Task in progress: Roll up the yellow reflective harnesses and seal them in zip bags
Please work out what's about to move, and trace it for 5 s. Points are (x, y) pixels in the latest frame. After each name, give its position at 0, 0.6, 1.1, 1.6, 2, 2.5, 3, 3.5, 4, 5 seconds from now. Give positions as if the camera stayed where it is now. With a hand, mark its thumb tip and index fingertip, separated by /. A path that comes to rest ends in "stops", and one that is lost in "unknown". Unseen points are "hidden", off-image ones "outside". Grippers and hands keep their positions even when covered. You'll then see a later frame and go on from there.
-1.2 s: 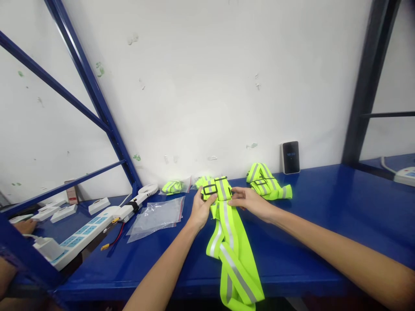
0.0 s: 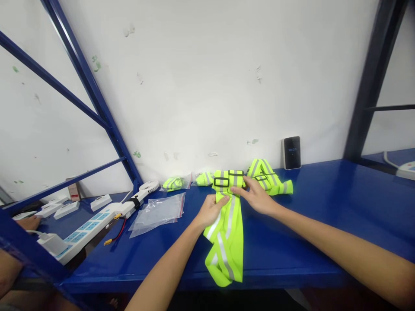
yellow reflective harness: (227, 216) (232, 225) (230, 224) (227, 215) (226, 209) (229, 204) (226, 205) (224, 203) (226, 197) (234, 187)
left hand: (230, 199)/(234, 203) (228, 198)/(228, 195) (225, 197)/(228, 189) (225, 203)/(225, 191) (224, 197)/(222, 187) (229, 199)/(232, 197) (231, 201)/(230, 196) (225, 195)/(227, 190) (229, 205)/(226, 190) (234, 204)/(231, 202)
right hand: (232, 187)/(234, 187) (237, 197)/(228, 188) (237, 209)/(225, 191) (231, 204)/(225, 185) (230, 200)/(226, 180) (230, 191)/(231, 178) (234, 197)/(225, 188) (236, 204)/(226, 197) (230, 203)/(227, 187) (235, 187)/(240, 181)

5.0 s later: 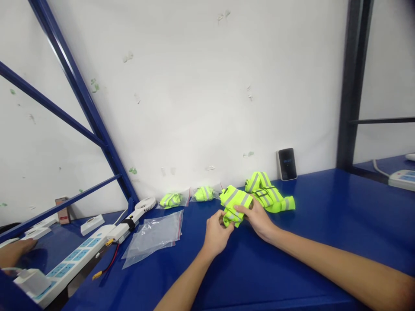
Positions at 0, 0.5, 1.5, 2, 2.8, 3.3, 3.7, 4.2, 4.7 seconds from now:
yellow reflective harness: (235, 205) (234, 207) (233, 207) (234, 210) (232, 211) (227, 215) (227, 218) (232, 207) (227, 217)
left hand: (236, 223)/(232, 221) (235, 222)/(234, 226) (233, 221)/(221, 201) (234, 222)/(226, 205) (236, 223)/(229, 210) (219, 208)/(222, 205) (216, 205)/(230, 208) (229, 214)/(226, 203) (230, 221)/(221, 208)
right hand: (235, 206)/(240, 197) (236, 204)/(237, 196) (237, 205)/(238, 196) (237, 204)/(239, 198) (235, 212)/(237, 201) (234, 226)/(224, 209) (233, 238)/(221, 213) (234, 213)/(236, 203) (231, 230)/(227, 208)

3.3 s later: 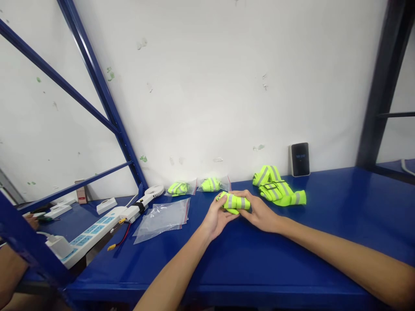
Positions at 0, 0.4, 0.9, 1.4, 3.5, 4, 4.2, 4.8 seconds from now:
yellow reflective harness: (233, 203) (233, 206) (239, 196) (234, 204) (238, 201) (242, 197) (245, 194) (243, 200)
clear zip bag: (163, 219) (163, 219) (163, 219) (163, 219) hidden (208, 206) (208, 214) (212, 214)
left hand: (226, 196)/(228, 194) (222, 192)/(236, 197) (235, 202)/(232, 192) (236, 208)/(228, 196) unknown
right hand: (240, 213)/(231, 197) (238, 225)/(228, 200) (240, 201)/(243, 191) (237, 216)/(233, 196) (240, 194)/(242, 191) (244, 189)/(246, 188) (247, 186)/(249, 186) (243, 192)/(246, 192)

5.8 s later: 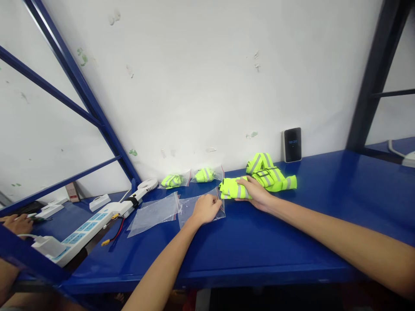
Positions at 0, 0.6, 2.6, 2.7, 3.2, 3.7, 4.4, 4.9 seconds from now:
yellow reflective harness: (235, 188) (232, 189) (219, 199) (224, 201) (237, 224) stops
clear zip bag: (201, 210) (200, 195) (219, 195) (224, 197) (239, 224) stops
left hand: (218, 202)/(218, 210) (221, 196)/(220, 202) (219, 180)/(202, 165) (214, 177)/(204, 167) (219, 196)/(219, 201) (226, 198)/(225, 201) stops
right hand: (235, 182)/(238, 180) (235, 183)/(236, 178) (228, 190)/(228, 170) (229, 184)/(229, 171) (234, 192)/(233, 195) (239, 197)/(239, 199) (231, 194)/(231, 197) (230, 196)/(231, 199)

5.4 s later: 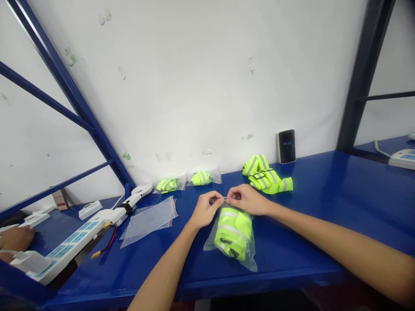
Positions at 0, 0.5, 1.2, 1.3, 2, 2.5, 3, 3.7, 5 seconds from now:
yellow reflective harness: (233, 232) (218, 227) (191, 196) (195, 198) (219, 231) (218, 232) (214, 234) (194, 185) (194, 185)
clear zip bag: (232, 232) (217, 225) (190, 195) (194, 195) (219, 228) (218, 230) (214, 231) (199, 182) (199, 182)
yellow reflective harness: (269, 181) (269, 181) (269, 181) (269, 181) (269, 181) (269, 181) (269, 181) (268, 178) (254, 212)
left hand: (223, 198)/(224, 202) (207, 193)/(206, 198) (177, 184)/(176, 187) (178, 183)/(177, 186) (209, 194)/(208, 198) (213, 203)/(211, 206) (208, 194)/(211, 194) (195, 191)/(200, 192) (230, 213)/(235, 202)
right hand: (228, 200)/(230, 204) (230, 194)/(234, 198) (234, 184)/(243, 190) (232, 187)/(234, 186) (233, 197)/(237, 200) (229, 198)/(235, 200) (223, 202)/(229, 204) (242, 152)/(242, 151) unknown

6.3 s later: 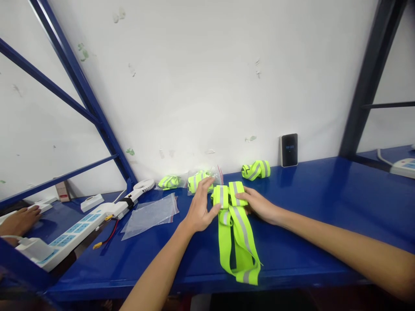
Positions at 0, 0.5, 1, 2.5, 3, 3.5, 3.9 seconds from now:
yellow reflective harness: (235, 225) (235, 232) (246, 243) (239, 244) (239, 244) (245, 238) (247, 242)
left hand: (219, 202)/(215, 179) (212, 192)/(214, 188) (212, 202)/(217, 182) (222, 200)/(221, 187) (221, 196)/(220, 189) (232, 189)/(233, 182) (230, 193)/(233, 184)
right hand: (234, 194)/(230, 192) (237, 210)/(230, 178) (240, 195)/(232, 190) (238, 199)/(231, 180) (235, 204)/(230, 197) (243, 189)/(235, 182) (246, 192)/(234, 184)

